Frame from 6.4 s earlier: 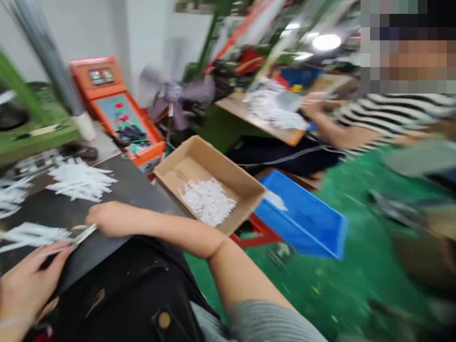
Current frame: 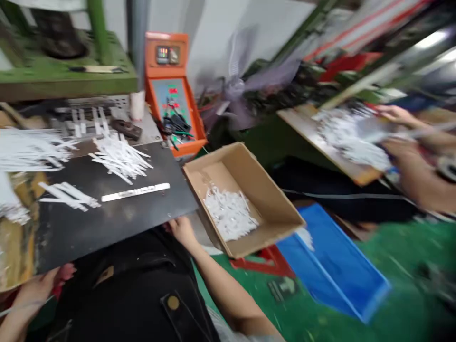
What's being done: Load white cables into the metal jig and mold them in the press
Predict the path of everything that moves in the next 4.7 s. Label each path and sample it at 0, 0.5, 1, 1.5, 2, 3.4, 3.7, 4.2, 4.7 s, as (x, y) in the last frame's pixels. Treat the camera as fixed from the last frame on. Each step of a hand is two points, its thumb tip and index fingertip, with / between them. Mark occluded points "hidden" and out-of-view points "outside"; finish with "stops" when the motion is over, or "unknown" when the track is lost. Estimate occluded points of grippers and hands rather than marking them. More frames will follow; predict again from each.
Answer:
slotted metal jig bar: (135, 192) (135, 192) (135, 199) (112, 232) (112, 232) (123, 222) (122, 223) (130, 220) (126, 222)
small bunch of white cables: (69, 196) (69, 196) (69, 196) (63, 214) (62, 222) (54, 223) stops
set of four white cables: hidden hidden hidden hidden hidden (128, 229) (119, 234) (127, 235) (128, 235)
right hand: (165, 216)/(163, 226) (167, 206)/(159, 221) (153, 199)/(151, 194) (97, 216)/(95, 208) (103, 211)/(95, 208) (136, 221)/(126, 226) (140, 219)/(132, 224) (154, 238)/(142, 242) (135, 220)/(130, 227)

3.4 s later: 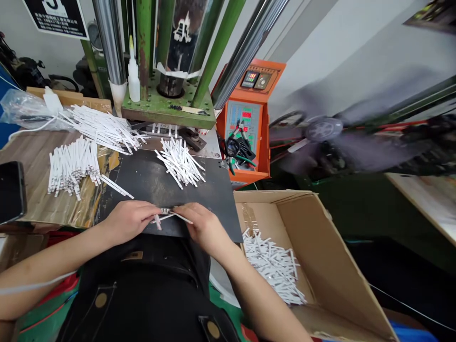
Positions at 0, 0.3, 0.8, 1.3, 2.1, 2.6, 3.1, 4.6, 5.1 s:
slotted metal jig bar: hidden hidden hidden hidden hidden hidden (165, 130) (161, 191) (178, 197)
slotted metal jig bar: (165, 211) (164, 211) (169, 211) (166, 212) (158, 213) (158, 213) (158, 213) hidden (159, 126)
set of four white cables: (168, 219) (159, 219) (164, 223) (166, 223) (163, 227) (163, 227) (163, 227) (163, 194) (159, 127)
left hand: (153, 212)/(161, 213) (149, 208)/(154, 212) (148, 210)/(152, 212) (152, 212)/(160, 210) (134, 141)/(136, 132) (144, 111)/(148, 113) (146, 128)/(147, 123) unknown
right hand: (185, 214)/(173, 215) (188, 215)/(179, 216) (192, 238)/(180, 236) (183, 213)/(176, 218) (179, 121)/(177, 120) unknown

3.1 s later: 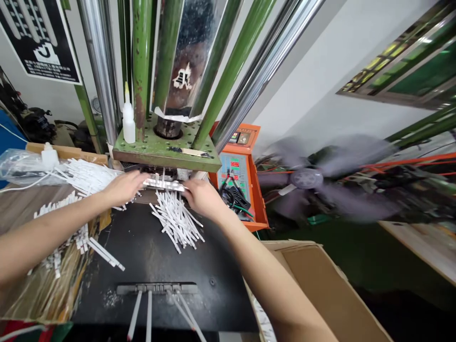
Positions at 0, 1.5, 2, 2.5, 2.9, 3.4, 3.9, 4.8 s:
slotted metal jig bar: (164, 184) (161, 256) (180, 265) (180, 265) (180, 265) (180, 265) (180, 265) (156, 287)
slotted metal jig bar: (157, 288) hidden (158, 175) (160, 177) hidden hidden hidden hidden
set of four white cables: (164, 314) (163, 266) (158, 177) (160, 180) (162, 187) stops
right hand: (183, 189)/(182, 188) (200, 266)/(184, 255) (180, 163)/(177, 154) (172, 177)/(165, 169) (189, 226)/(171, 211) (211, 312)/(205, 307) (213, 316)/(207, 305) (161, 294)/(161, 286)

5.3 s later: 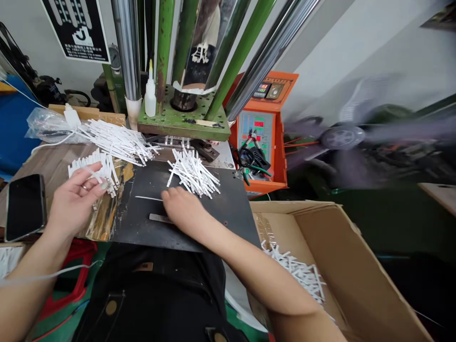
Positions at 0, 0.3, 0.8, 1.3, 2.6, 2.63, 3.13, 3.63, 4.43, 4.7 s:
slotted metal jig bar: (168, 220) (183, 221) (185, 222) (174, 228) stops
set of four white cables: hidden (183, 220) (206, 240) (175, 240) (177, 242) (179, 243) (179, 238) (175, 238) stops
left hand: (111, 188)/(108, 175) (172, 217)/(172, 221) (178, 221)/(187, 219) (153, 228)/(159, 225) (156, 230)/(161, 229) (156, 229)/(161, 230) (158, 228)/(165, 223) (183, 188)/(189, 179) unknown
right hand: (174, 203)/(168, 203) (203, 219)/(200, 221) (200, 228)/(192, 232) (141, 184)/(138, 187) (198, 233)/(190, 236) (198, 233)/(190, 236) (196, 229)/(185, 224) (196, 183)/(197, 170) (190, 112)/(190, 109) (201, 133)/(196, 132)

